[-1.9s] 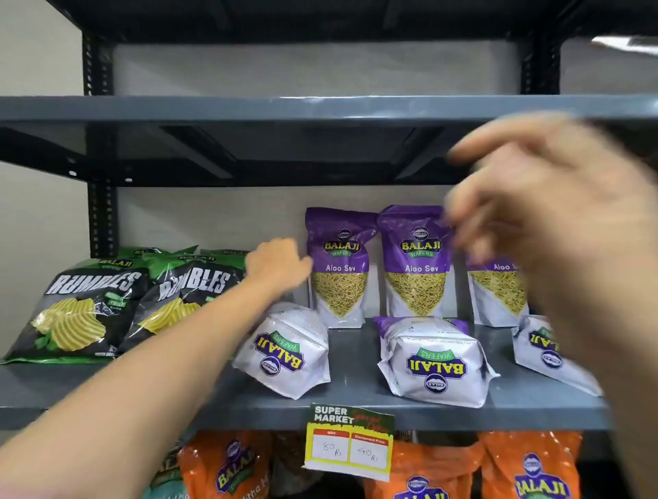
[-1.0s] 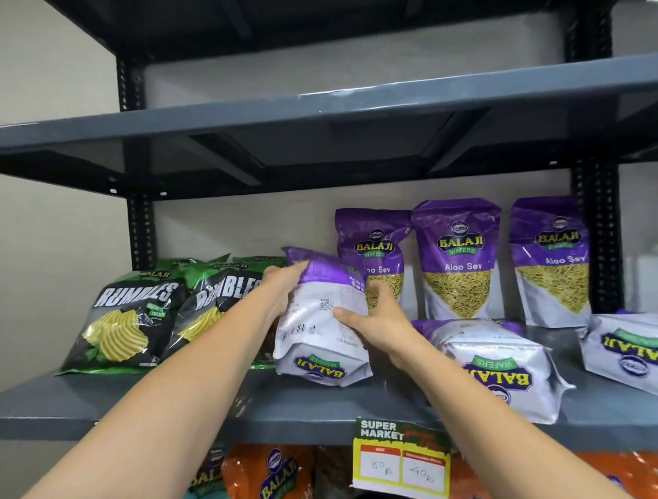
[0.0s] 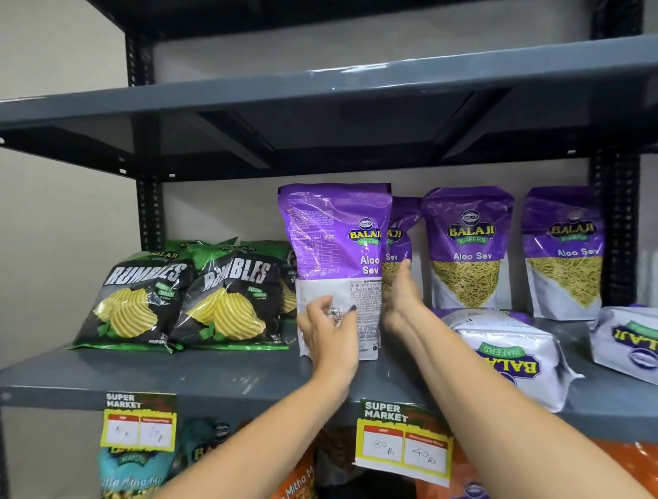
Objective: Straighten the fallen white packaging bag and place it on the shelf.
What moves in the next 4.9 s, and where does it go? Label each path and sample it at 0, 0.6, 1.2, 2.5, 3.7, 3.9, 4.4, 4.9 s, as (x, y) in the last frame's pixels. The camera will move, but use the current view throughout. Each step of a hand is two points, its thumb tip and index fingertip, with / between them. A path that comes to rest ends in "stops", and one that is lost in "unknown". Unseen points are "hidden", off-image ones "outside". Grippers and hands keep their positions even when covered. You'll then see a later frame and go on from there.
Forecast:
purple and white Aloo Sev bag: (337, 272) (352, 272) (348, 271) (324, 281) stops
purple and white Aloo Sev bag: (504, 355) (504, 355) (504, 355) (504, 355) (459, 270) stops
left hand: (351, 308)/(333, 295) (363, 272)/(341, 289) (309, 269)/(325, 280) (416, 287)/(407, 272) (471, 319)/(415, 246) (472, 328)/(414, 247) (496, 339)/(461, 307) (489, 284)/(451, 293)
right hand: (402, 257)/(374, 273) (365, 286)/(376, 288) (370, 273)/(386, 285) (453, 242)/(453, 252) (483, 296)/(522, 250) (485, 302)/(523, 262) (499, 288)/(490, 288) (493, 298)/(475, 278)

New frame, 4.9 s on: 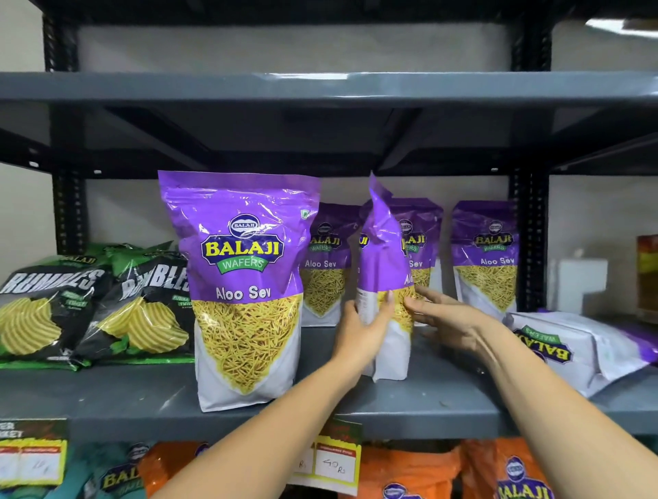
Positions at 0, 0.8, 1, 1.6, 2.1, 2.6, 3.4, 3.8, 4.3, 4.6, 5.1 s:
purple and white Aloo Sev bag: (576, 350) (576, 350) (576, 350) (576, 350) (576, 350) (568, 352) (518, 274) (520, 272) (526, 272) (521, 275) (516, 275)
left hand: (403, 294)/(376, 301) (350, 279)/(327, 283) (369, 281)/(351, 287) (373, 303)/(361, 296) (553, 362)/(540, 312) (555, 322)/(546, 337) (533, 346)/(472, 297) (542, 324)/(476, 285) (574, 296)/(505, 305) (542, 282)/(490, 295) (485, 276)/(475, 289)
right hand: (407, 307)/(401, 286) (408, 313)/(402, 290) (394, 334)/(389, 303) (411, 346)/(408, 311) (584, 288)/(595, 289) (596, 320)/(610, 334) (554, 312)/(571, 273) (604, 279)/(572, 286) (547, 309)/(541, 305) (527, 317)/(518, 293) (552, 314)/(540, 292)

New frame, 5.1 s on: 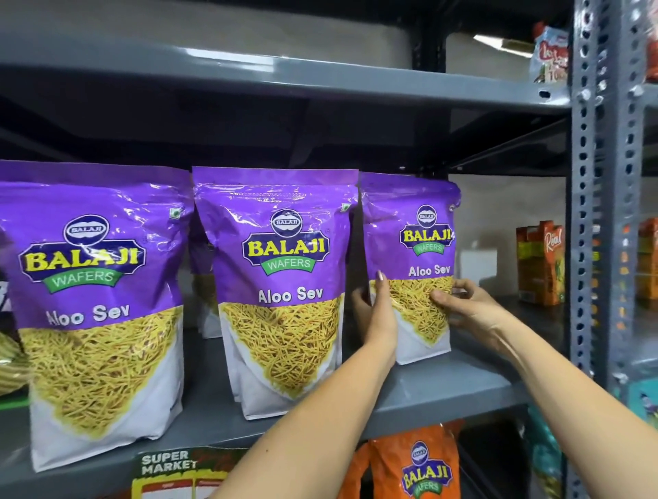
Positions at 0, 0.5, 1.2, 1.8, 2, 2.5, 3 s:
purple and white Aloo Sev bag: (95, 310) (95, 310) (95, 310) (95, 310) (95, 310) (95, 310) (118, 307)
purple and white Aloo Sev bag: (280, 292) (280, 292) (280, 292) (285, 292) (298, 293) (292, 294) (292, 294)
purple and white Aloo Sev bag: (412, 270) (414, 269) (432, 276) stops
left hand: (384, 272)/(379, 285) (404, 279)/(373, 295) (429, 314)/(383, 288) (285, 319)/(244, 288) (300, 325)/(264, 299) (53, 338)/outside (68, 324)/(80, 331)
right hand: (437, 306)/(435, 283) (432, 309)/(424, 291) (455, 304)/(485, 276) (300, 359)/(320, 317) (315, 361)/(330, 322) (205, 388)/(217, 344) (103, 396)/(155, 318)

